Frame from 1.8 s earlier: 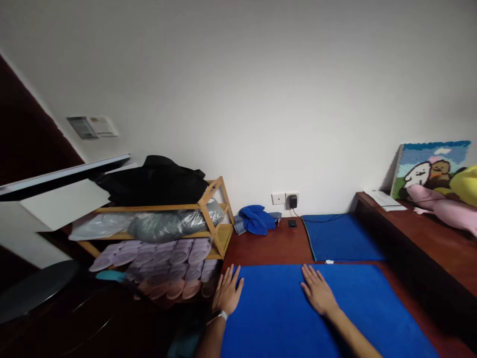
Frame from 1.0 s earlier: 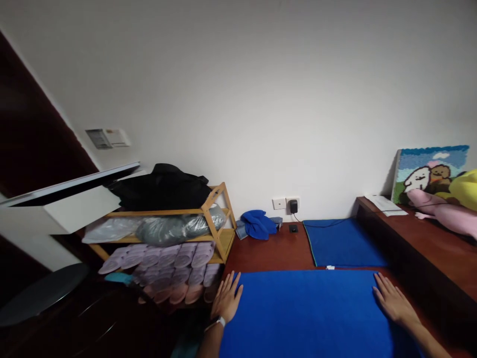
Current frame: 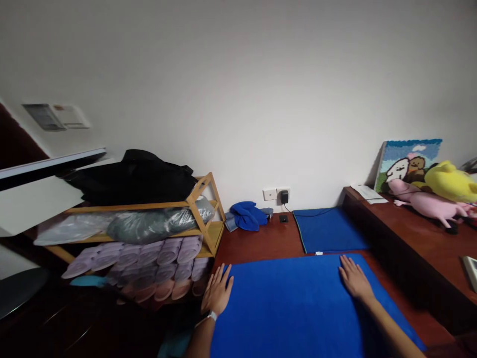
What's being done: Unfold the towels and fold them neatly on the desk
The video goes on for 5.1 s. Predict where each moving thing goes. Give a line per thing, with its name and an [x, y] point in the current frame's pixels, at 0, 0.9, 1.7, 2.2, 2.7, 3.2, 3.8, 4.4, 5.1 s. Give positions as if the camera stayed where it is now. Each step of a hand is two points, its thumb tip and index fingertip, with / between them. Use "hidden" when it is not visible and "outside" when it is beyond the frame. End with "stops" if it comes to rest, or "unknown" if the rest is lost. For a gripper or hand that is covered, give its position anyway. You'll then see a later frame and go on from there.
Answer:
left hand: [231, 278]/[230, 264] [230, 279]/[230, 266] [230, 277]/[229, 264] [231, 278]/[230, 266] [230, 278]/[230, 265] [229, 275]/[228, 264] [232, 330]/[234, 307] [233, 326]/[234, 303] [232, 326]/[233, 302]
right hand: [340, 269]/[339, 259] [278, 273]/[278, 258] [355, 267]/[353, 257] [298, 267]/[297, 253] [305, 274]/[305, 260] [352, 268]/[352, 256] [256, 324]/[257, 296] [350, 311]/[349, 290] [380, 311]/[376, 290]

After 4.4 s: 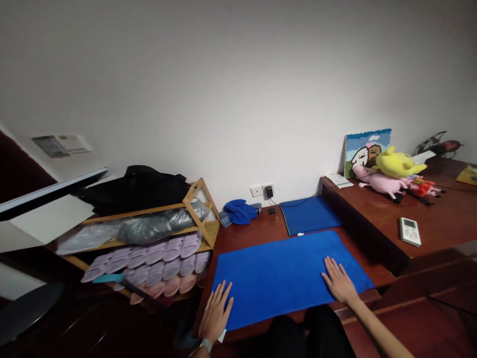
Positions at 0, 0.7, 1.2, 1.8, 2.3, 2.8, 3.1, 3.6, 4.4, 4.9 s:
left hand: [230, 297]/[231, 281] [230, 298]/[230, 281] [230, 299]/[230, 282] [230, 298]/[229, 282] [229, 265]/[229, 257] [229, 262]/[227, 253] [229, 262]/[227, 253] [229, 262]/[228, 253] [228, 261]/[226, 253] [248, 255]/[247, 249]
right hand: [322, 273]/[324, 260] [344, 269]/[345, 256] [255, 289]/[256, 272] [347, 264]/[345, 252] [274, 259]/[274, 246] [302, 247]/[304, 238] [330, 243]/[333, 234] [257, 261]/[257, 248] [332, 242]/[331, 234] [330, 237]/[331, 230]

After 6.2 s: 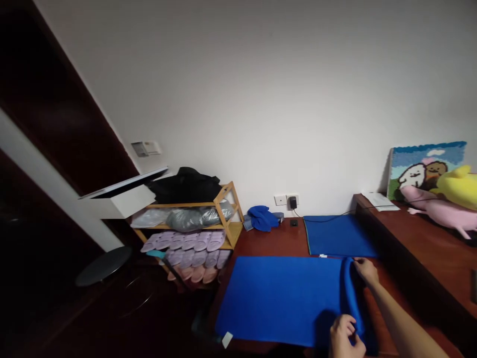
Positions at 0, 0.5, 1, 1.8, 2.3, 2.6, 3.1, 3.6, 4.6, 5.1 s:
blue towel: [294, 296] [293, 299] [280, 302] [251, 307] [254, 305] [249, 308] [241, 309] [240, 315] [287, 328] [311, 304]
left hand: [358, 344]/[358, 328] [336, 343]/[335, 338] [289, 329]/[286, 338] [211, 342]/[216, 340] [212, 345]/[217, 341] [211, 342]/[216, 332] [193, 319]/[201, 315] [184, 279]/[188, 274] [230, 291]/[232, 283] [258, 310]/[257, 310]
right hand: [351, 261]/[352, 261] [336, 263]/[339, 267] [288, 240]/[291, 241] [238, 261]/[236, 261] [240, 264]/[237, 264] [237, 261]/[235, 261] [253, 250]/[257, 248] [290, 249]/[294, 243] [359, 283]/[347, 272] [316, 229]/[309, 223]

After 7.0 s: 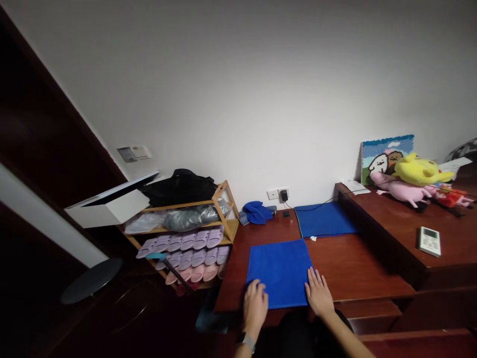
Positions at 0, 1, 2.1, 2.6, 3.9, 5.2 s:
left hand: [262, 293]/[267, 287] [258, 285]/[252, 274] [264, 269]/[260, 260] [261, 270]/[255, 260] [263, 258]/[259, 249] unknown
right hand: [306, 283]/[307, 270] [306, 274]/[307, 263] [304, 273]/[306, 262] [300, 259]/[302, 249] [297, 249]/[298, 241] [298, 250]/[300, 241]

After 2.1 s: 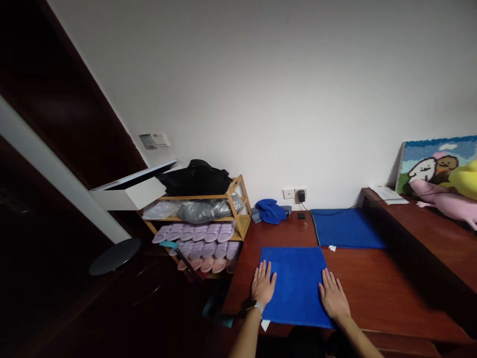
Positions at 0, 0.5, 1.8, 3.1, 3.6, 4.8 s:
left hand: [276, 273]/[271, 261] [272, 273]/[267, 261] [274, 260]/[270, 249] unknown
right hand: [320, 284]/[323, 271] [317, 268]/[318, 256] [313, 256]/[314, 247] [314, 257]/[316, 247] [314, 257]/[316, 246] [315, 260]/[318, 250]

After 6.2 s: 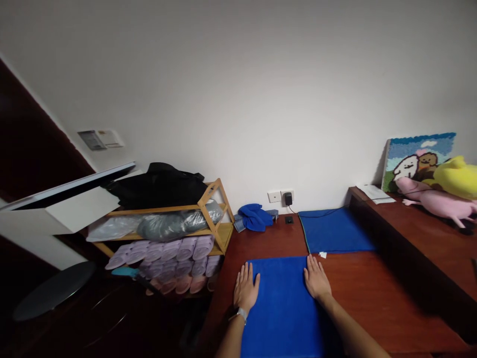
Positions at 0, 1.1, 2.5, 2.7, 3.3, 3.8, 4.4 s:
left hand: [257, 275]/[250, 264] [260, 270]/[254, 259] [259, 279]/[252, 267] [258, 279]/[253, 265] [285, 294]/[280, 277] [253, 297]/[247, 282] [276, 297]/[272, 280]
right hand: [305, 269]/[308, 257] [305, 270]/[306, 258] [307, 280]/[309, 267] [308, 289]/[309, 274] [309, 289]/[311, 274] [310, 300]/[311, 283] [310, 307]/[312, 288]

